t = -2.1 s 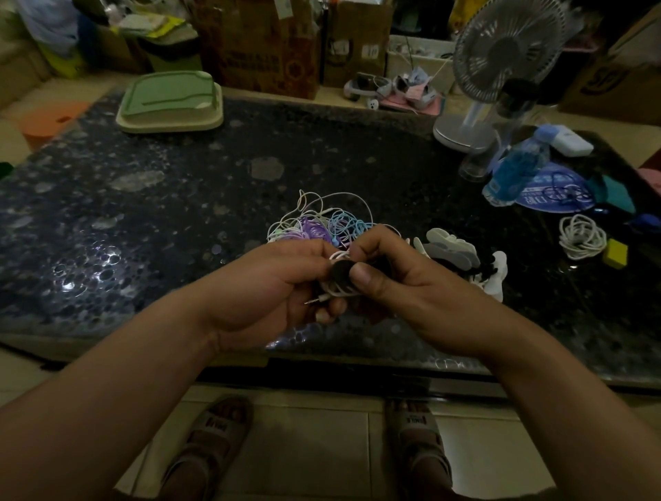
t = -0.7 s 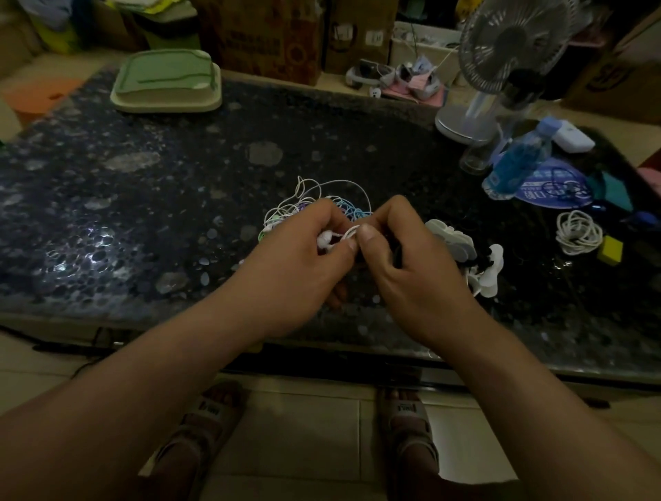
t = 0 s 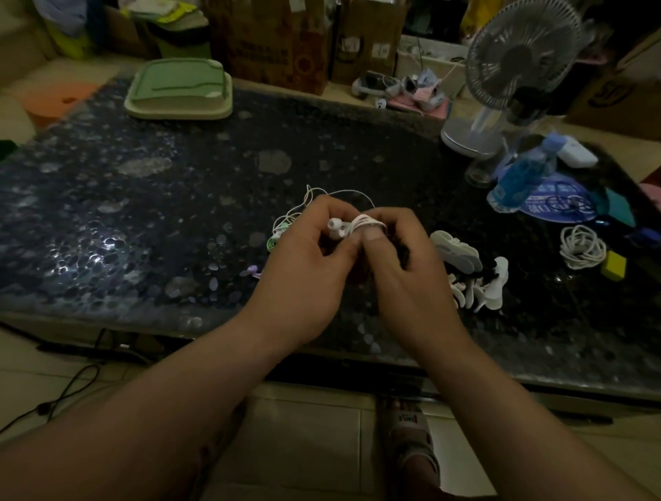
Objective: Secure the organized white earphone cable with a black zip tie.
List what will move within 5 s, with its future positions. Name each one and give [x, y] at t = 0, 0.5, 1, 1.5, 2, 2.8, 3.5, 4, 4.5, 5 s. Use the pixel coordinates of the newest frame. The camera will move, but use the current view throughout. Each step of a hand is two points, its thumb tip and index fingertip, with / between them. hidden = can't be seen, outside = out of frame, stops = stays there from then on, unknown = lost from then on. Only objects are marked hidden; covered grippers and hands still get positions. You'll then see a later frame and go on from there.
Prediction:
white earphones with black tie: [358, 225] [371, 235] [356, 237] [369, 228] [367, 254] [354, 245] [358, 273] [360, 290] [358, 300] [359, 286]
left hand: [365, 231]/[369, 228] [355, 242]/[381, 230] [337, 235]/[357, 229] [348, 221]/[362, 220] [360, 233]/[388, 243] [341, 230]/[354, 248] [361, 257]/[375, 270] [362, 270]/[371, 286] [353, 283]/[356, 301] [353, 270]/[358, 285]
right hand: [369, 226]/[356, 224] [371, 236]/[375, 227] [363, 250]/[349, 252] [370, 243]/[357, 219] [377, 235]/[356, 230] [379, 248]/[370, 241] [370, 276]/[364, 270] [376, 276]/[370, 273] [363, 283]/[362, 283] [371, 262]/[370, 262]

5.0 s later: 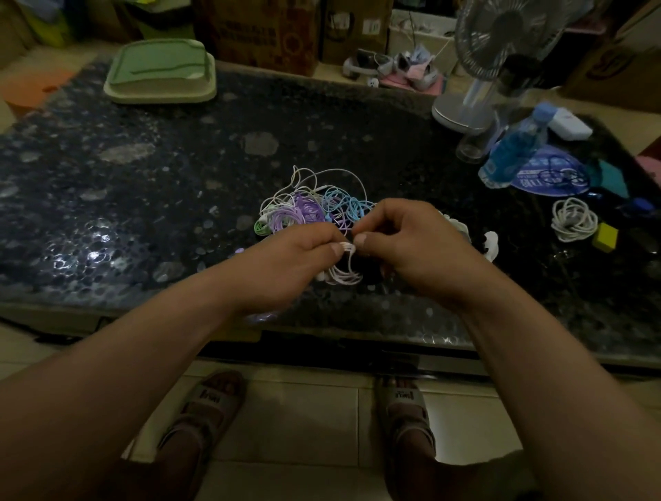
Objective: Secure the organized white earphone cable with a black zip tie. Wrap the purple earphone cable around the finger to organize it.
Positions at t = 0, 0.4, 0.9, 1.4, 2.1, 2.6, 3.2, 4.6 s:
white earphones with black tie: [344, 262] [343, 253] [345, 254] [343, 251] [271, 215] [105, 197] [68, 196] [111, 207]
purple earphones: [285, 218] [285, 218] [285, 218] [285, 218] [285, 218] [285, 218] [285, 218] [325, 189]
left hand: [338, 246]/[344, 261] [351, 261]/[352, 255] [333, 255]/[349, 250] [331, 249]/[344, 248] [255, 225]/[277, 222] [122, 199]/[123, 201] [97, 186]/[98, 185] [314, 188]/[320, 179]
right hand: [355, 238]/[354, 238] [353, 234]/[353, 231] [354, 230]/[344, 225] [351, 229]/[345, 226] [314, 195]/[303, 196] [156, 221]/[161, 201] [165, 220]/[170, 204] [339, 194]/[330, 196]

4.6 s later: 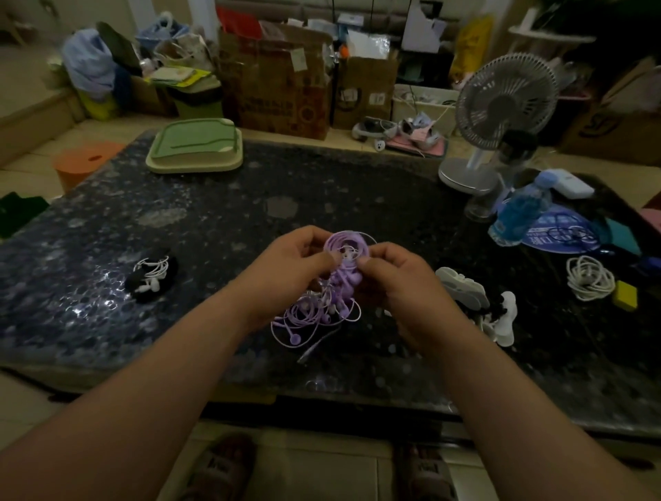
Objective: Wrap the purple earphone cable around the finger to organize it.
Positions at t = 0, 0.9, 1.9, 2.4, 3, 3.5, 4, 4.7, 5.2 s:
purple earphones: [346, 255] [354, 251] [319, 270] [351, 282] [333, 265] [317, 294] [336, 291] [338, 287] [348, 297]
left hand: [337, 256]/[342, 247] [372, 248]/[376, 255] [326, 264]/[322, 269] [360, 291]/[365, 294] [324, 259]/[359, 258] [296, 301]/[324, 301] [317, 288]/[338, 292] [320, 280]/[350, 258] [311, 276]/[347, 281]
right hand: [360, 261]/[351, 263] [370, 249]/[358, 262] [447, 271]/[449, 283] [396, 283]/[390, 311] [396, 289]/[382, 306] [491, 232]/[518, 262] [384, 313]/[378, 343] [357, 306]/[360, 287] [398, 304]/[378, 301]

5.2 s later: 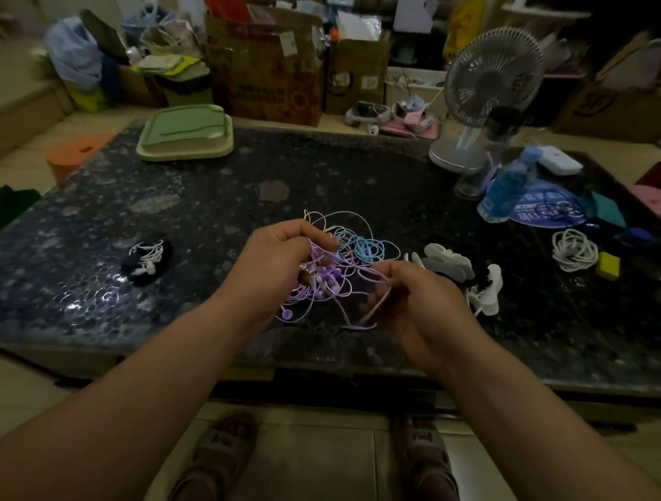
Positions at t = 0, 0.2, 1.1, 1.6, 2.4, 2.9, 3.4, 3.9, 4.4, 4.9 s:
purple earphones: [336, 271] [320, 265] [338, 293] [283, 258] [325, 288] [332, 261] [333, 268] [321, 268] [327, 259] [329, 253]
left hand: [300, 251]/[333, 253] [283, 237]/[312, 249] [317, 264]/[323, 284] [284, 236]/[290, 244] [326, 278]/[343, 277] [328, 264]/[337, 278] [336, 263]/[313, 298] [334, 281]/[331, 287] [296, 219]/[307, 236] [292, 214]/[290, 230]
right hand: [383, 275]/[364, 272] [411, 269]/[392, 267] [349, 306]/[351, 306] outside [335, 287]/[337, 296] [377, 223]/[353, 250] [344, 256]/[348, 289] [415, 207]/[419, 212] [347, 246]/[356, 293] [359, 255]/[357, 266]

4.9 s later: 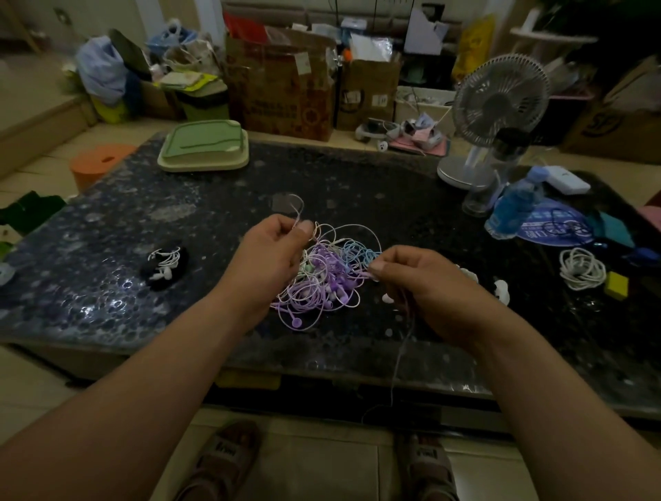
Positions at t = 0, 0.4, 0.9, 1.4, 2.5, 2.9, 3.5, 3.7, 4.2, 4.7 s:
purple earphones: [341, 263] [343, 258] [370, 279] [367, 248] [358, 279] [378, 277] [408, 339] [378, 292] [380, 299] [388, 292]
left hand: [306, 225]/[304, 240] [289, 212]/[294, 229] [298, 206]/[305, 239] [300, 230]/[289, 210] [334, 257]/[338, 275] [351, 266]/[347, 284] [386, 282]/[393, 278] [368, 285]/[369, 298] [376, 296]/[398, 294] [386, 295]/[411, 276]
right hand: [369, 266]/[367, 277] [375, 247]/[371, 276] [382, 279]/[357, 280] [375, 255]/[358, 244] [384, 229]/[374, 248] [380, 230]/[375, 266] [374, 234]/[358, 272] [380, 279]/[380, 293] [399, 261]/[397, 262] [403, 251]/[401, 253]

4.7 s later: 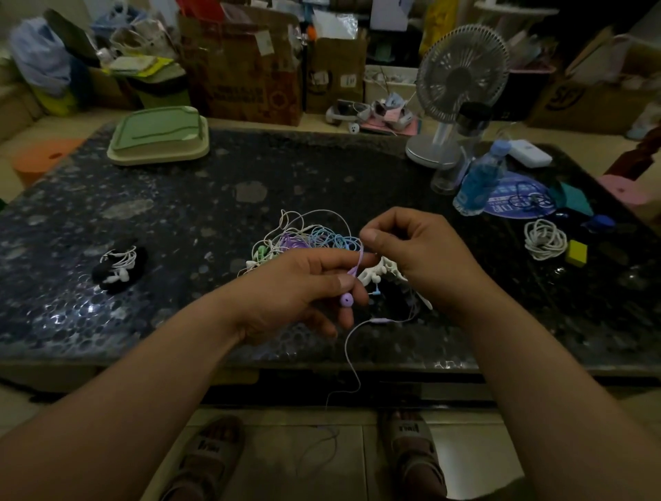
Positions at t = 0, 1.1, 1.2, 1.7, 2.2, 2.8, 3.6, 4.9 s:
purple earphones: [352, 277] [336, 274] [339, 285] [348, 293] [314, 246] [334, 289] [312, 247] [321, 231]
left hand: [350, 280]/[374, 260] [331, 276]/[356, 258] [335, 291]/[363, 278] [339, 303]/[368, 283] [312, 249]/[319, 222] [331, 302]/[348, 295] [310, 261]/[321, 231] [315, 243]/[330, 211]
right hand: [365, 234]/[363, 237] [344, 267]/[352, 276] [348, 271]/[355, 274] [356, 256]/[357, 271] [322, 287]/[328, 309] [344, 264]/[348, 265] [333, 285]/[336, 301] [329, 272]/[327, 289]

